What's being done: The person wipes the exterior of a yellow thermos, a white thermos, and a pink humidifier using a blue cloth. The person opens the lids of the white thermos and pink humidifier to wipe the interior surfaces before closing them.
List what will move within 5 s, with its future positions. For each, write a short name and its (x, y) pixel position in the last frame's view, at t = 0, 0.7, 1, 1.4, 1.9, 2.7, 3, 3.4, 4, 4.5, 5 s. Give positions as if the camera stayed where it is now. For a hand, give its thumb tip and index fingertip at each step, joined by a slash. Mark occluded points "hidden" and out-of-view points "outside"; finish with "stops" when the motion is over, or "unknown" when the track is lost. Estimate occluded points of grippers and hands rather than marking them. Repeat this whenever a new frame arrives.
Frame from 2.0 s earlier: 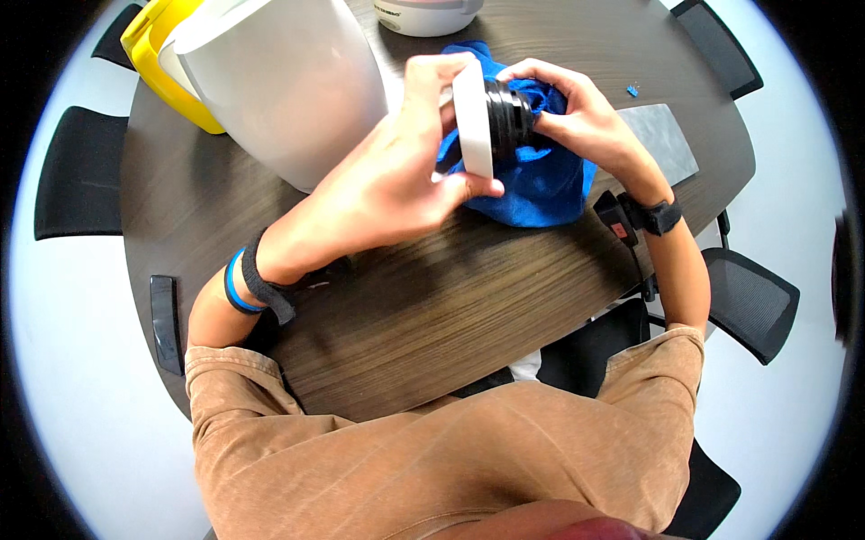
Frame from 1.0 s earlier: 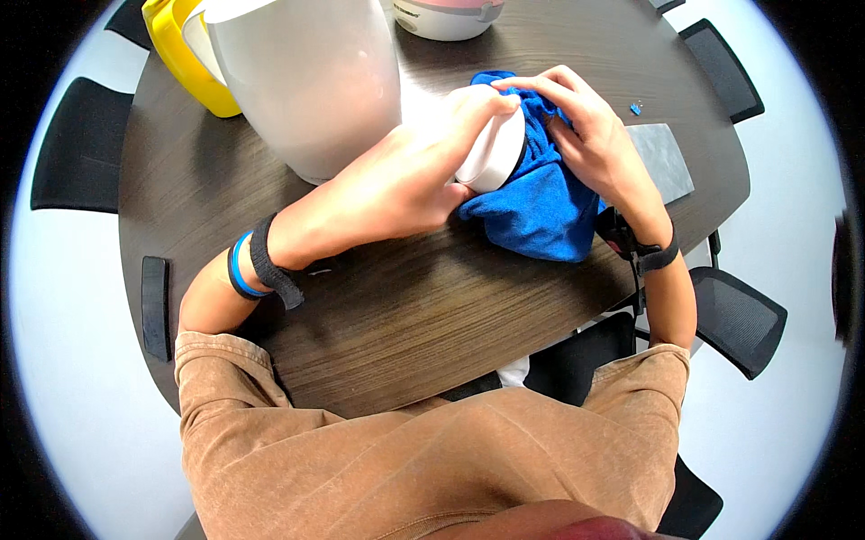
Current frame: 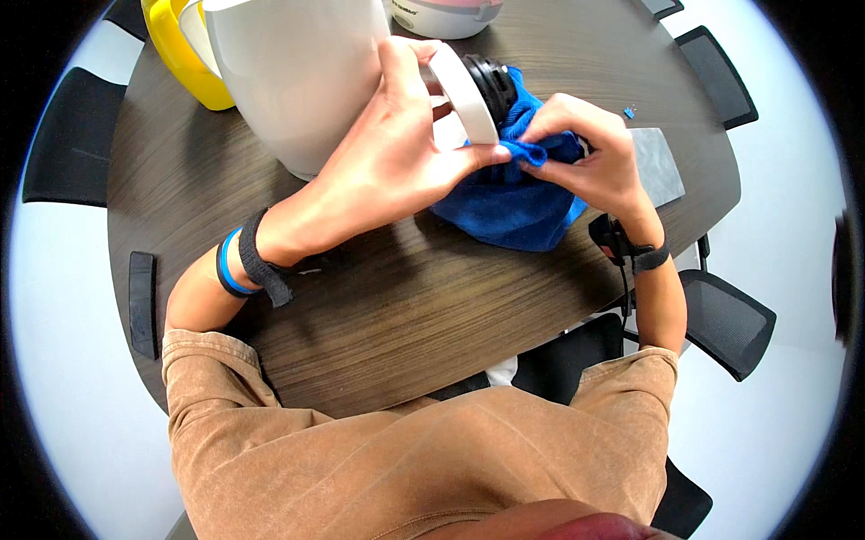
white thermos lid with black stopper: (472, 92) (496, 141) (497, 106) (486, 119) (501, 112) (505, 129) (496, 171) (481, 185) (461, 163) (469, 154) (471, 157)
blue cloth: (515, 189) (541, 159) (524, 184) (519, 186) (516, 209) (561, 200) (558, 148) (526, 147) (536, 148) stops
left hand: (486, 149)/(442, 56) (500, 196)/(501, 82) (490, 168)/(493, 43) (459, 161)/(498, 61) (487, 174)/(496, 51) (498, 188)/(507, 77) (482, 207)/(507, 122) (483, 207)/(484, 116) (459, 173)/(490, 77) (447, 184)/(482, 95) (442, 174)/(498, 110)
right hand: (528, 163)/(523, 139) (555, 124)/(536, 97) (529, 148)/(513, 112) (542, 124)/(536, 87) (529, 134)/(529, 103) (569, 129)/(559, 94) (538, 188)/(522, 108) (528, 160)/(526, 97) (548, 185)/(508, 135) (516, 164)/(510, 99) (521, 169)/(515, 113)

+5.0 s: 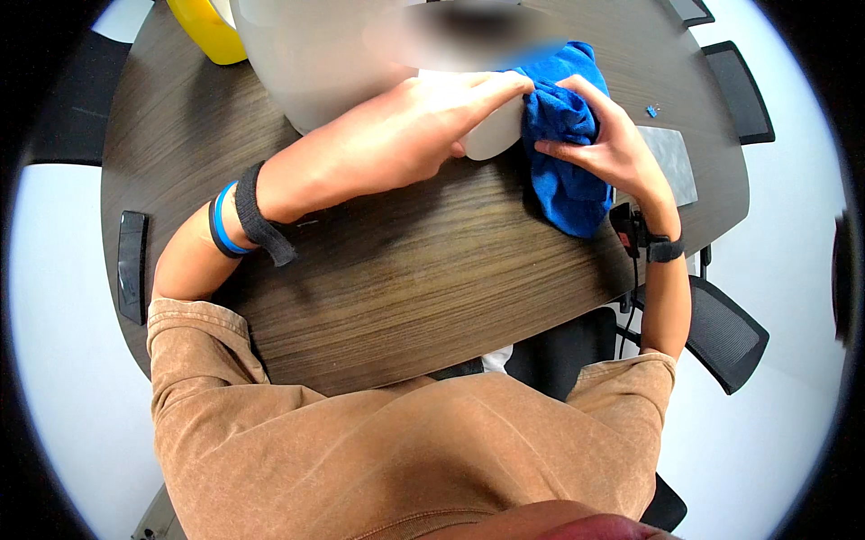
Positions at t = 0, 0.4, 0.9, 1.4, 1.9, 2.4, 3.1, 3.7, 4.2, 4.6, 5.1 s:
white thermos lid with black stopper: (495, 131) (495, 137) (502, 140) (502, 135) (510, 139) (510, 147) (495, 142) (492, 150) (492, 135) (496, 123) (502, 133)
blue cloth: (565, 134) (565, 128) (569, 142) (568, 140) (572, 143) (574, 153) (552, 170) (550, 172) (548, 174) (545, 182) (567, 182)
left hand: (461, 146)/(531, 87) (460, 151)/(532, 102) (455, 141)/(552, 110) (468, 154)/(514, 93) (469, 145)/(531, 111) (452, 154)/(530, 128) (490, 176)/(504, 108) (481, 183)/(518, 101) (488, 166)/(519, 88) (468, 144)/(499, 82) (477, 146)/(516, 99)
right hand: (543, 151)/(542, 92) (540, 146)/(548, 85) (537, 157)/(542, 97) (550, 153)/(544, 95) (551, 154)/(551, 110) (556, 173)/(546, 128) (562, 155)/(541, 116) (558, 158)/(519, 124) (552, 162)/(524, 129) (545, 183)/(512, 163) (540, 161)/(537, 126)

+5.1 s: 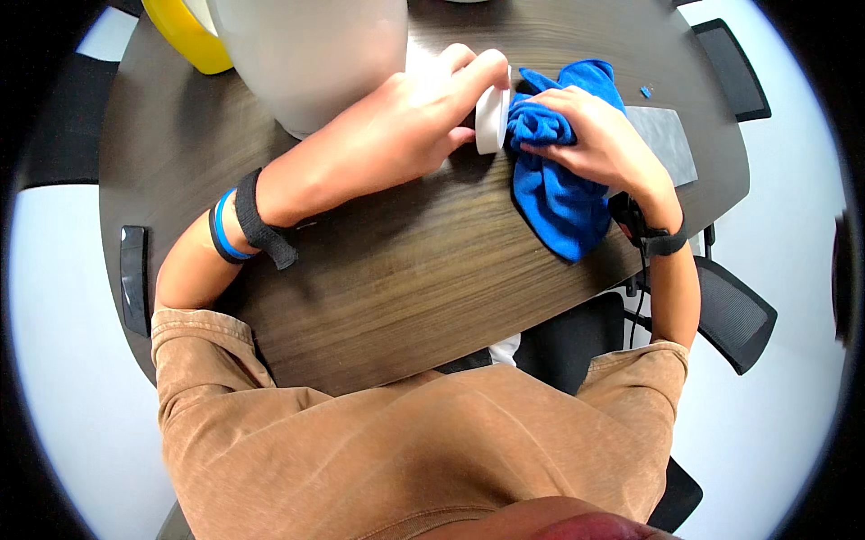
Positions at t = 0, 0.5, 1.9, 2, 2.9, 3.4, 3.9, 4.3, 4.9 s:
white thermos lid with black stopper: (491, 117) (519, 113) (496, 119) (492, 120) (585, 127) hidden hidden hidden outside
blue cloth: (562, 165) (563, 144) (547, 131) (545, 136) (563, 121) stops
left hand: (467, 133)/(502, 82) (464, 122)/(513, 76) (464, 142)/(498, 85) (462, 142)/(494, 84) (483, 133)/(508, 65) (383, 142)/(374, 81) (260, 37)/outside (280, 41)/outside (310, 37)/outside
right hand: (533, 145)/(527, 110) (563, 82)/(548, 65) (531, 142)/(533, 91) (530, 152)/(530, 106) (532, 159)/(526, 56) (559, 46)/outside unknown

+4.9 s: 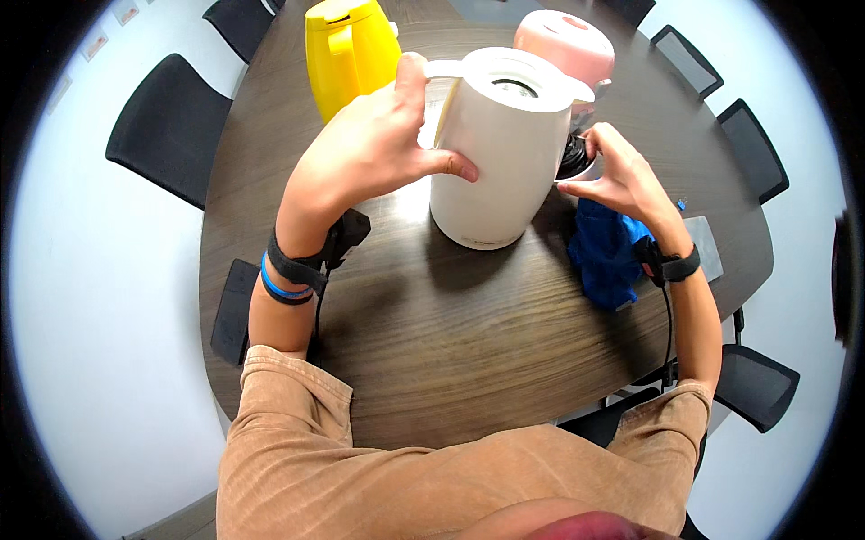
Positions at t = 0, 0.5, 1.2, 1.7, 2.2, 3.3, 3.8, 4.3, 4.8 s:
white thermos lid with black stopper: (577, 158) (563, 189) stops
blue cloth: (607, 251) (609, 254) (554, 82) (543, 65) (558, 73) (535, 63) (587, 46) (635, 121) (614, 118)
white thermos: (496, 151) (496, 151) (504, 161) (502, 165) (500, 166) (485, 173) (494, 159) stops
left hand: (470, 171)/(417, 89) (470, 164)/(432, 107) (488, 168)/(441, 135) (487, 167)/(445, 152) (487, 110)/(472, 146) (502, 117)/(473, 165) (489, 109)/(460, 156) (482, 107)/(456, 151) (475, 104)/(448, 147)
right hand: (571, 183)/(596, 154) (587, 260)/(594, 205) (539, 138)/(527, 55) (552, 86)/(516, 57) (565, 90)/(530, 63) (554, 83)/(502, 41) (581, 60)/(550, 18) (622, 112)/(594, 63) (574, 71)/(557, 68)

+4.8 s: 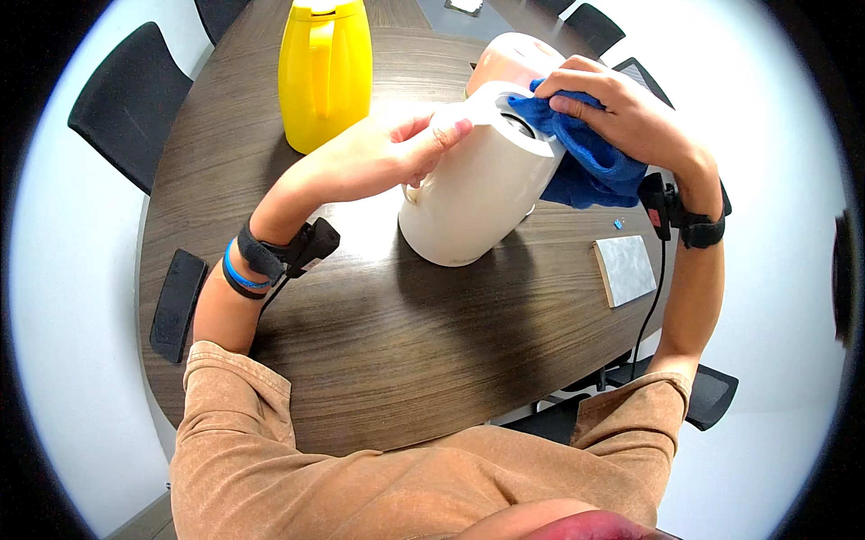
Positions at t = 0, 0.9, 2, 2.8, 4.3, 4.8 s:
white thermos lid with black stopper: (530, 210) (530, 210) (530, 210) (530, 210) (519, 191) (587, 80)
blue cloth: (584, 151) (547, 117) (512, 89) (531, 102) (570, 206) (570, 206)
white thermos: (477, 178) (471, 181) (474, 183) (480, 182) (496, 177) (488, 176)
left hand: (464, 123)/(426, 159) (462, 119)/(424, 153) (464, 123)/(439, 154) (474, 126)/(455, 149) (454, 118)/(428, 155) (469, 117)/(441, 152)
right hand: (555, 105)/(538, 98) (554, 158)/(510, 96) (525, 115)/(485, 68) (561, 122)/(522, 121) (505, 199)/(496, 148) (595, 105)/(615, 54)

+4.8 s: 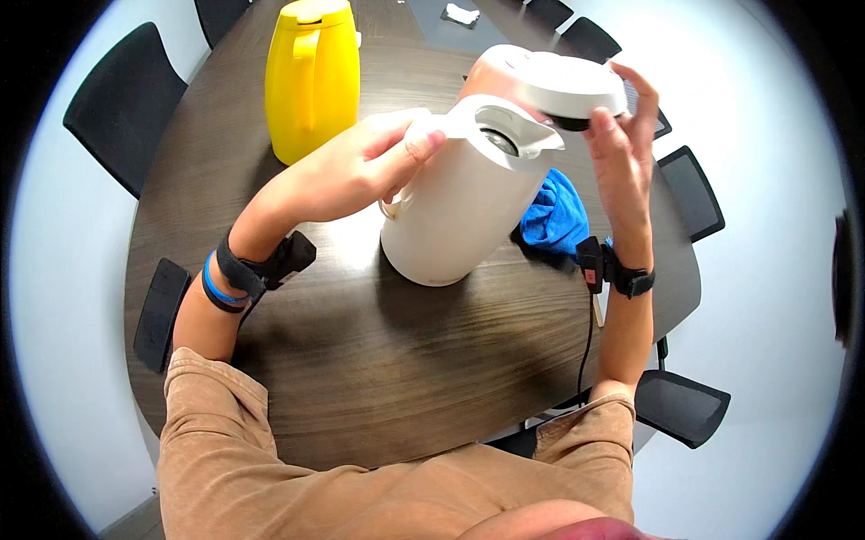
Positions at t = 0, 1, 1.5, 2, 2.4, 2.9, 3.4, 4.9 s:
white thermos lid with black stopper: (573, 90) (522, 122) (512, 124) (519, 126) (509, 118) (512, 120) (510, 124) (501, 118)
left hand: (444, 131)/(416, 167) (453, 138)/(422, 169) (455, 140)/(444, 158) (454, 136)/(434, 166) (454, 134)/(430, 164) (453, 132)/(424, 162) (457, 130)/(423, 162) unknown
right hand: (582, 118)/(606, 63) (516, 157)/(501, 89) (550, 138)/(499, 91) (540, 160)/(500, 95) (499, 113)/(501, 83) (512, 136)/(487, 76) (527, 159)/(482, 105) (508, 137)/(486, 72)

